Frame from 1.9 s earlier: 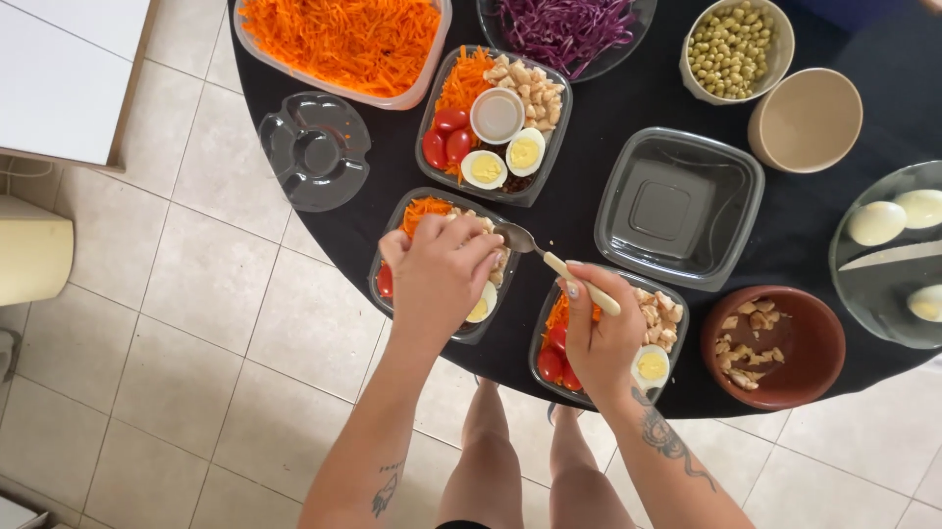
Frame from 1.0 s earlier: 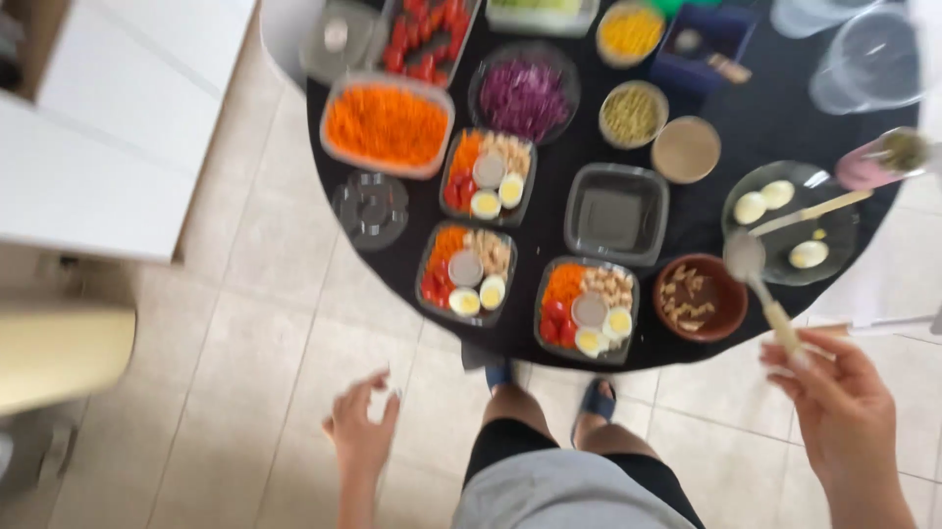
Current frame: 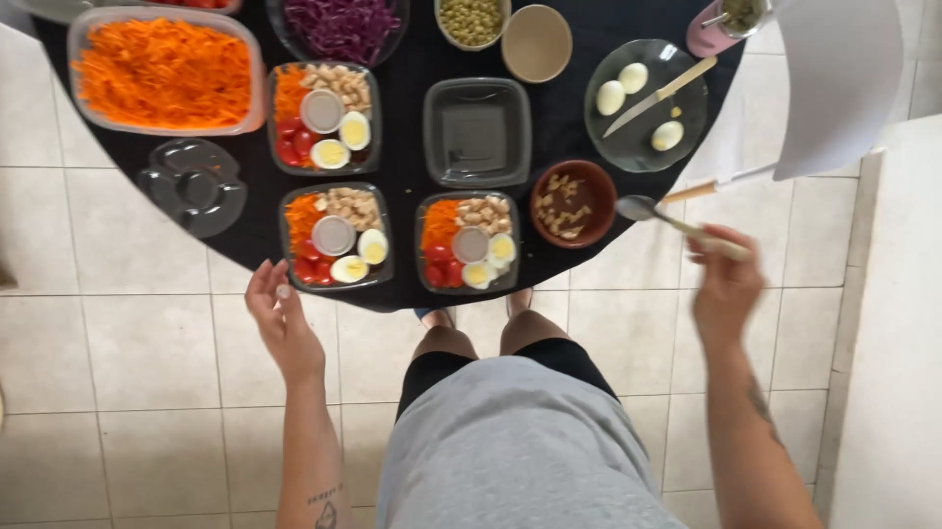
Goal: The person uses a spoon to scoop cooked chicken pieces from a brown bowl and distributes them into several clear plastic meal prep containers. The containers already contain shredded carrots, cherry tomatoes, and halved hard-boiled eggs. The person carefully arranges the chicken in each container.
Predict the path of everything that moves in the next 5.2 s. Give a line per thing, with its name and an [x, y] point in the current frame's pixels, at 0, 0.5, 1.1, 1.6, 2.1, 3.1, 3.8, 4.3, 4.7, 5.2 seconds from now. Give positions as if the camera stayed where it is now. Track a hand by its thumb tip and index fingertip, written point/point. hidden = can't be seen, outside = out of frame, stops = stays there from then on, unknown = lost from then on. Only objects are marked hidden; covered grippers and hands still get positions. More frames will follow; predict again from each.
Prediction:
metal spoon with cream handle: [683, 228] [630, 198] [628, 196] [647, 185] [436, 174] [364, 182] [666, 201] [646, 183] [618, 191] [619, 184]
left hand: [281, 285]/[262, 265] [517, 276]/[507, 261] [562, 231]/[554, 224] [407, 235]/[404, 235] [311, 210]/[307, 205] [290, 206]/[287, 191] [366, 209]/[355, 188] [534, 226]/[532, 212] [400, 239]/[394, 230] [544, 214]/[539, 202]
right hand: [714, 235]/[711, 228] [655, 193]/[645, 190] [660, 179]/[644, 181] [686, 167]/[668, 173] [471, 158]/[462, 156] [381, 194]/[378, 189] [701, 203]/[698, 200] [665, 190]/[660, 182] [628, 209]/[624, 201] [633, 195]/[630, 188]

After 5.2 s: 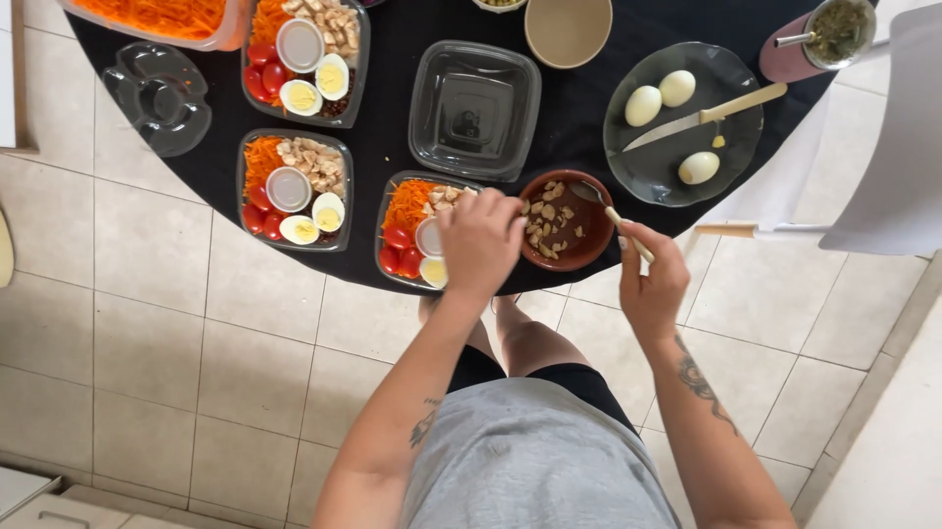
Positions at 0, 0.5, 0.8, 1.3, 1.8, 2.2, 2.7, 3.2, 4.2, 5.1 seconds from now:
metal spoon with cream handle: [612, 216] [612, 217] [597, 216] [503, 239] [531, 226] [515, 222] [516, 227] [535, 248] [525, 244] [433, 149]
left hand: [523, 225]/[520, 210] [539, 204]/[535, 205] [540, 293]/[534, 283] [454, 225]/[450, 214] [409, 217]/[407, 204] [436, 204]/[440, 191] [461, 209]/[466, 198] [469, 219]/[471, 218] [474, 241]/[471, 221] [206, 124]/[206, 108]
right hand: [625, 234]/[623, 225] [654, 224]/[642, 217] [641, 220]/[630, 212] [511, 270]/[504, 256] [556, 247]/[552, 235] [535, 247]/[530, 238] [535, 254]/[531, 242] [558, 266]/[554, 255] [545, 262]/[542, 254] [461, 164]/[467, 156]

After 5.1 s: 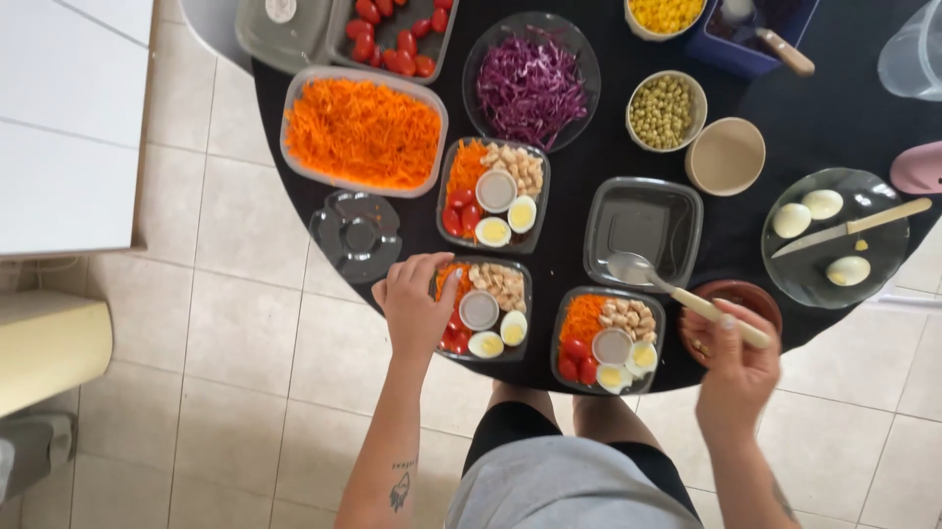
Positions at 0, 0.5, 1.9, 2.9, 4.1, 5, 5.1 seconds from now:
metal spoon with cream handle: [684, 298] [832, 327] [827, 344] [912, 329] [826, 319] [565, 288] [563, 289]
left hand: [452, 274]/[450, 260] [471, 248]/[472, 228] [719, 347]/[725, 329] [671, 275]/[666, 267] [524, 163]/[536, 168] [477, 301]/[481, 293] [482, 302]/[486, 296]
right hand: [727, 317]/[722, 306] [912, 348]/[881, 343] [883, 344]/[855, 338] outside [900, 341]/[869, 332] [602, 285]/[586, 280] [595, 289]/[581, 285]

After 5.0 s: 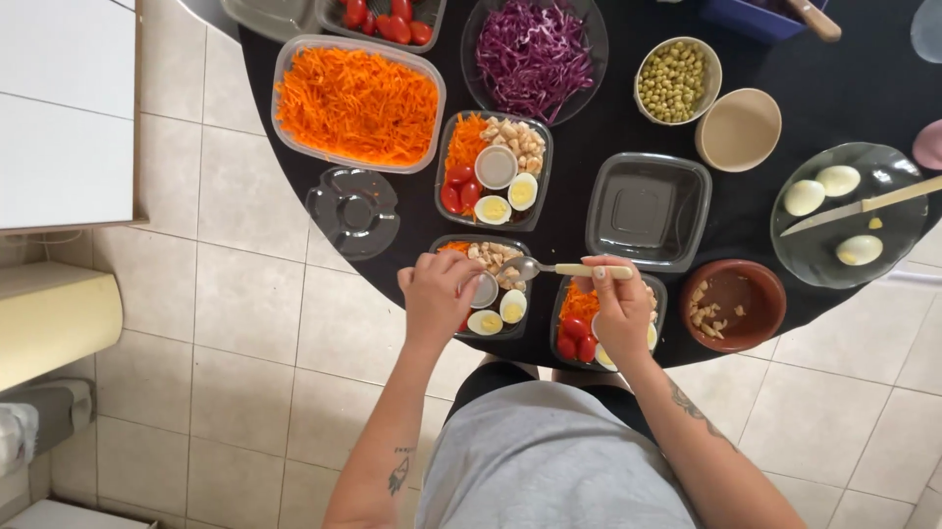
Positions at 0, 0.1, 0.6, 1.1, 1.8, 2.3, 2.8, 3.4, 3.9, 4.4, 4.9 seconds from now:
metal spoon with cream handle: [565, 269] [563, 270] [560, 280] [561, 277] [570, 276] [739, 288] [880, 347] [795, 349] [795, 340] [806, 335] [735, 313]
left hand: [477, 280]/[481, 272] [482, 282]/[486, 275] [508, 283]/[506, 282] [491, 273]/[493, 265] [473, 261]/[475, 253] [447, 264]/[447, 252] [634, 370]/[639, 361] [703, 362]/[704, 352] [676, 367]/[678, 361] [715, 372]/[710, 367] [631, 335]/[626, 328]
right hand: [603, 266]/[586, 261] [595, 270]/[582, 266] [584, 290]/[574, 279] [582, 288]/[572, 279] [592, 289]/[583, 278] [800, 307]/[789, 297] [934, 356]/[918, 349] [806, 356]/[803, 350] [837, 338]/[817, 333] [864, 328]/[836, 325] [785, 309]/[766, 303]

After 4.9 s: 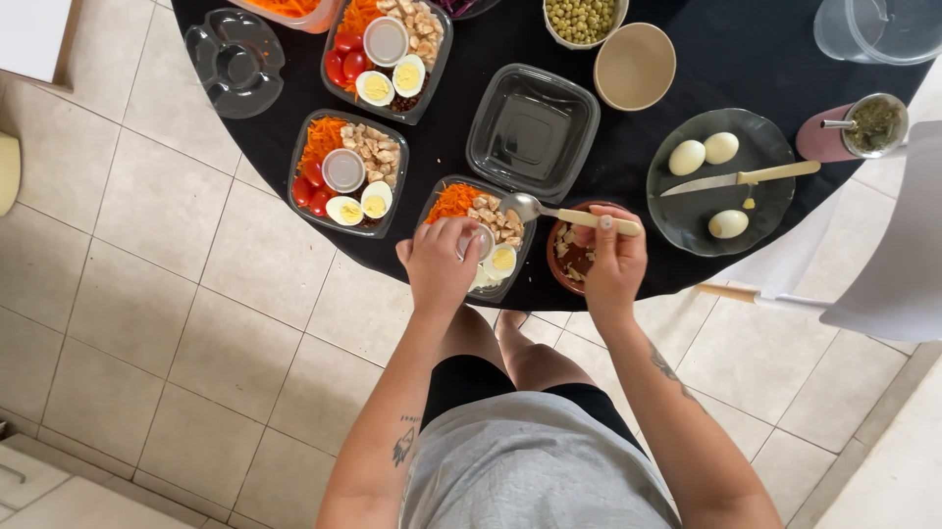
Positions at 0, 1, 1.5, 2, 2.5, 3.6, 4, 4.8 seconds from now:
metal spoon with cream handle: [568, 216] [568, 213] [564, 227] [644, 251] [643, 259] [574, 241] [660, 259] [642, 265]
left hand: [479, 239]/[474, 230] [503, 216]/[506, 210] [492, 213]/[498, 207] [506, 243]/[509, 243] [499, 271]/[503, 244] [493, 229]/[501, 215] [486, 244]/[489, 223] [569, 244]/[573, 240]
right hand: [612, 217]/[599, 211] [597, 225]/[587, 216] [590, 245]/[584, 236] [678, 270]/[669, 258] [676, 273]/[668, 261] [599, 262]/[593, 254] [692, 267]/[682, 261] [668, 276]/[663, 270]

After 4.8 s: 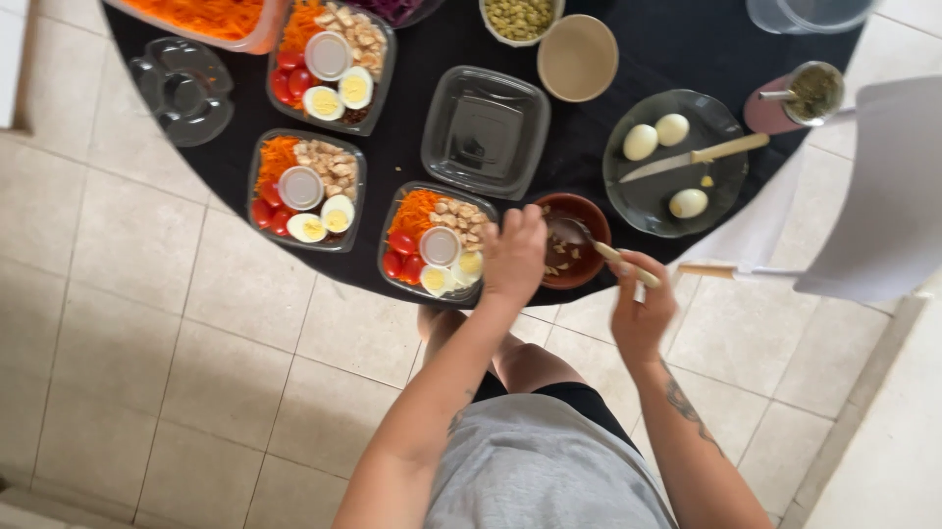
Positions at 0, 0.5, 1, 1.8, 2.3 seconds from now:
metal spoon with cream handle: [603, 251] [669, 248] [661, 237] [593, 236] [639, 250]
left hand: [536, 237]/[539, 233] [539, 238]/[551, 240] [443, 210]/[446, 206] [466, 211]/[471, 208] [444, 209]/[441, 187]
right hand: [630, 261]/[624, 254] [706, 266]/[703, 257] [700, 254]/[694, 244] [632, 242]/[622, 235] [681, 248]/[669, 244]

